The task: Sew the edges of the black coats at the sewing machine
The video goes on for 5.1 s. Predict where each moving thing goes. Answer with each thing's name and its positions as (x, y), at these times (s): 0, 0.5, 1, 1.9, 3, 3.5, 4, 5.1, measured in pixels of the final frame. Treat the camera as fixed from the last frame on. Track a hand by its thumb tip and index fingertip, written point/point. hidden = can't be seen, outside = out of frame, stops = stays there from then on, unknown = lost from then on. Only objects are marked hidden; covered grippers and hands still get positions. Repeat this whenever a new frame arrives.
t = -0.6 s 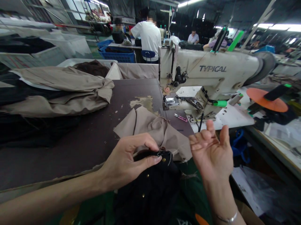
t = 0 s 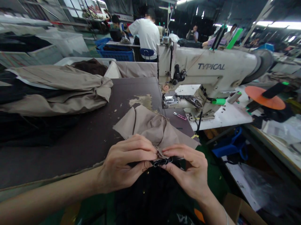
black coat with beige lining: (150, 181) (150, 179) (149, 178) (146, 172) (149, 170) (149, 169) (149, 170) (150, 165)
left hand: (152, 161)/(160, 162) (151, 153)/(160, 154) (156, 156)/(158, 150) (171, 134)/(160, 138) (151, 140)/(154, 142) (152, 143)/(158, 146) (153, 142)/(153, 146) (168, 134)/(160, 137)
right hand: (163, 165)/(163, 156) (164, 162)/(162, 157) (162, 155)/(161, 150) (153, 158)/(157, 158) (153, 150)/(155, 150) (154, 152)/(156, 152) (153, 148)/(153, 145) (154, 148)/(159, 151)

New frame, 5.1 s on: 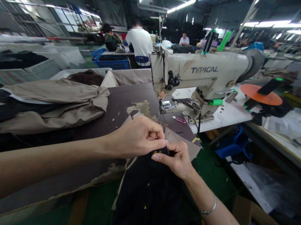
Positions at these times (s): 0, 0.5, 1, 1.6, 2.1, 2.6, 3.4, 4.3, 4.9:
left hand: (167, 143)/(159, 147) (166, 128)/(162, 130) (149, 152)/(158, 151) (150, 147)/(154, 149) (152, 144)/(156, 144) (154, 147)/(149, 152) (152, 151)/(152, 153) (149, 152)/(152, 156) (150, 147)/(146, 154)
right hand: (153, 159)/(159, 161) (154, 162)/(159, 163) (154, 161)/(157, 161) (155, 162)/(159, 163) (152, 165)/(163, 167) (152, 166)/(159, 168) (152, 163)/(156, 164) (151, 159)/(155, 157) (149, 161)/(153, 158)

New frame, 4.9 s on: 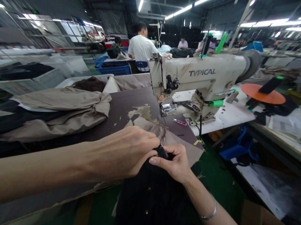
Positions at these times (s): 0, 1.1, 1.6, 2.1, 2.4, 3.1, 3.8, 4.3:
left hand: (150, 152)/(146, 159) (158, 142)/(164, 145) (157, 144)/(155, 152) (152, 151)/(152, 149) (149, 152)/(147, 150) (149, 157)/(146, 157) (150, 156)/(147, 159) (150, 153)/(154, 151)
right hand: (150, 166)/(154, 162) (154, 165)/(164, 167) (153, 168)/(165, 170) (154, 165)/(164, 169) (154, 165)/(163, 169) (154, 166)/(156, 166) (153, 164)/(161, 168) (153, 163)/(159, 166)

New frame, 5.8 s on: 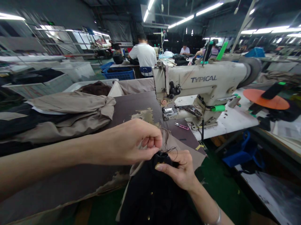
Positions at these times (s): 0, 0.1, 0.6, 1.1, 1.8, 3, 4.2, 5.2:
black coat with beige lining: (152, 185) (153, 186) (154, 186) (154, 185) (154, 186) (155, 183) (93, 148) (120, 129)
left hand: (154, 151)/(156, 154) (152, 154)/(154, 159) (156, 153)/(153, 158) (156, 152)/(153, 160) (160, 158)/(160, 154) (161, 154)/(162, 156) (123, 115)/(126, 106) (161, 113)/(161, 117)
right hand: (156, 167)/(163, 171) (156, 169)/(162, 171) (155, 168)/(159, 168) (156, 168)/(164, 171) (158, 168)/(168, 173) (165, 158)/(167, 160) (154, 106)/(152, 105) (163, 117)/(161, 117)

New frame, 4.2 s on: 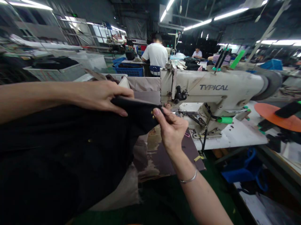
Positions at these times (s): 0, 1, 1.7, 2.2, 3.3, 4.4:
black coat with beige lining: (82, 150) (118, 128) (128, 121) (129, 121) (127, 120) (130, 121)
left hand: (122, 115)/(127, 107) (164, 116)/(162, 121) (163, 115)/(161, 119) (162, 113)/(159, 117) (162, 116)/(160, 119) (163, 118)/(159, 120)
right hand: (155, 112)/(153, 109) (164, 121)/(162, 121) (164, 118)/(163, 118) (161, 120)/(160, 119) (161, 119)/(160, 117) (164, 116)/(164, 118)

